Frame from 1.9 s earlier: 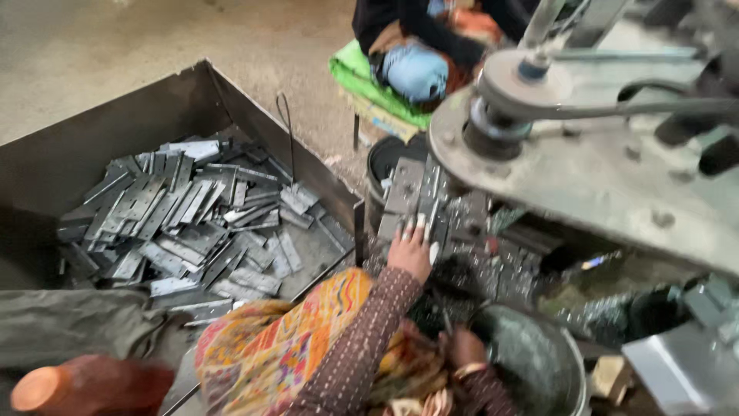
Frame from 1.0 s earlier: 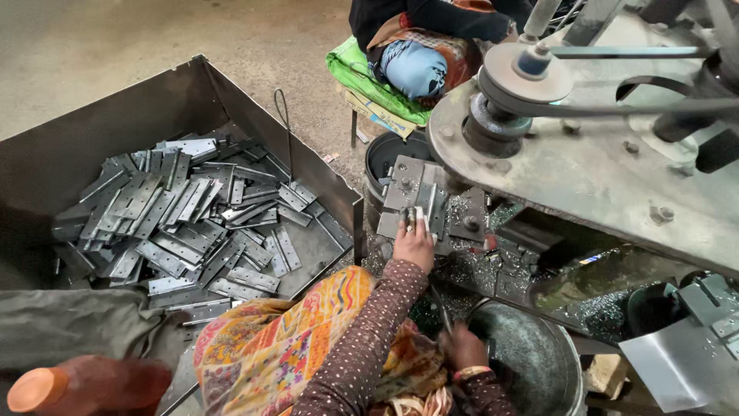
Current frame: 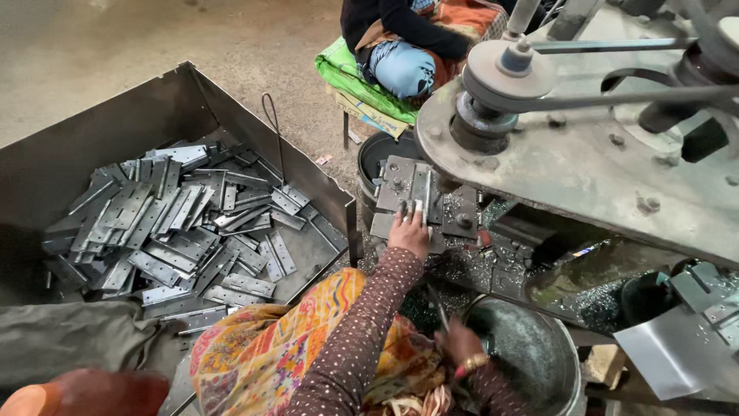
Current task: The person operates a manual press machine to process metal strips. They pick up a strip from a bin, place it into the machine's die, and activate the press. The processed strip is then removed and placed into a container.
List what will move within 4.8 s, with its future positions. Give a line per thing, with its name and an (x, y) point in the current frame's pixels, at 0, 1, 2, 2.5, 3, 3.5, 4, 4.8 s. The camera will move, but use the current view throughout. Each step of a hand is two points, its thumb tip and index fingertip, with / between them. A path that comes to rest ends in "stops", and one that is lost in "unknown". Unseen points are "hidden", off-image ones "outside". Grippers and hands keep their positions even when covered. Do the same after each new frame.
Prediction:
steel hinge strip: (420, 194) (423, 231) (425, 229) (423, 209) (424, 189) (423, 189) (423, 186) (430, 187)
metal machine lever handle: (440, 312) (453, 296) (455, 304) (449, 296) (448, 289) (444, 295) (442, 289) (454, 312)
left hand: (424, 236)/(421, 229) (430, 262)/(425, 250) (436, 251)/(425, 232) (424, 243)/(421, 230) (432, 233)/(423, 219) (430, 237)/(427, 221) (424, 223)/(421, 219) (395, 222)/(396, 214)
right hand: (437, 334)/(453, 323) (457, 284)/(476, 273) (461, 294)/(475, 285) (444, 325)/(459, 303) (443, 313)/(459, 302) (434, 315)/(455, 305) stops

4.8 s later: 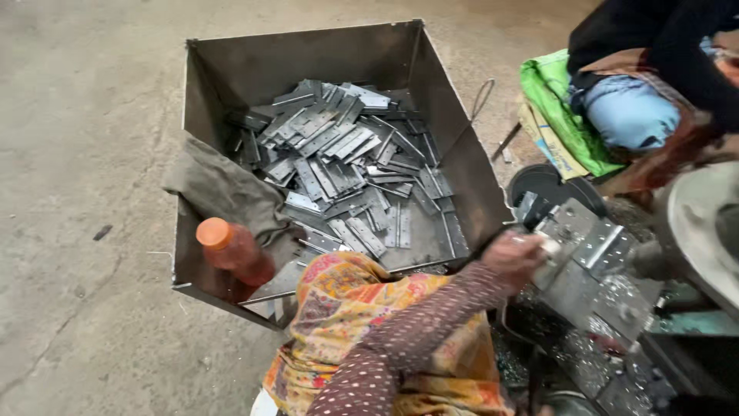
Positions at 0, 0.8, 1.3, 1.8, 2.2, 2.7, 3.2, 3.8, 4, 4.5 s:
steel hinge strip: hidden hidden (353, 194) (423, 232) (569, 287) (567, 272) (574, 259) (578, 250) (578, 245) (574, 239)
metal machine lever handle: (535, 376) (549, 378) (559, 379) (546, 353) (551, 361) (523, 379) (521, 373) (513, 372) (532, 359) (534, 354)
left hand: (531, 257)/(536, 249) (369, 221)/(367, 194) (364, 207)/(359, 194) (427, 241)/(431, 229) (551, 321)/(568, 313) (550, 308)/(548, 298) (561, 292)/(557, 277) (568, 291)/(561, 275) (562, 279)/(560, 268) (561, 264)/(557, 258)

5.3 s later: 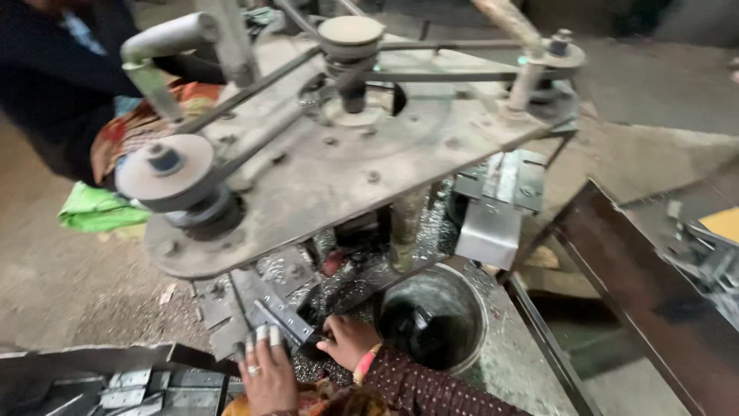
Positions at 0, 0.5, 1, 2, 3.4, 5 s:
steel hinge strip: (281, 320) (238, 329) (250, 328) (241, 305) (240, 284) (187, 332)
metal machine lever handle: (316, 341) (298, 352) (301, 357) (341, 345) (351, 340) hidden
left hand: (280, 351)/(274, 336) (257, 337)/(249, 322) (274, 336)/(256, 346) (271, 324)/(264, 319) (277, 305)/(272, 302) outside
right hand: (321, 344)/(331, 329) (311, 355)/(321, 344) (314, 368)/(321, 355) (350, 362)/(356, 345) (360, 360)/(369, 345) unknown

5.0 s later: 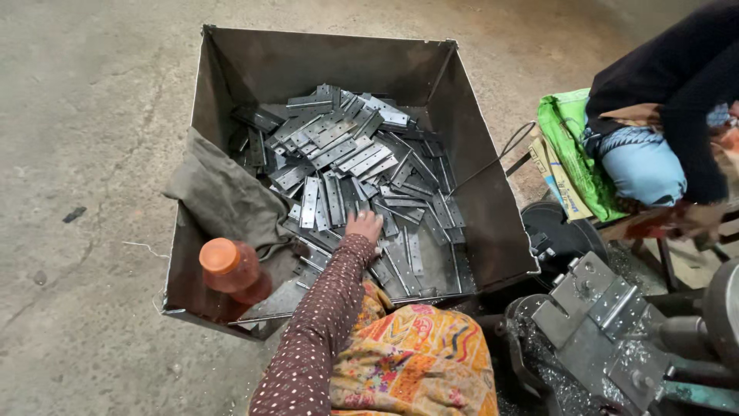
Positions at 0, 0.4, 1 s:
steel hinge strip: (349, 196) (348, 195) (380, 216)
left hand: (378, 247)/(380, 216) (369, 236)/(363, 207) (384, 222)/(374, 204)

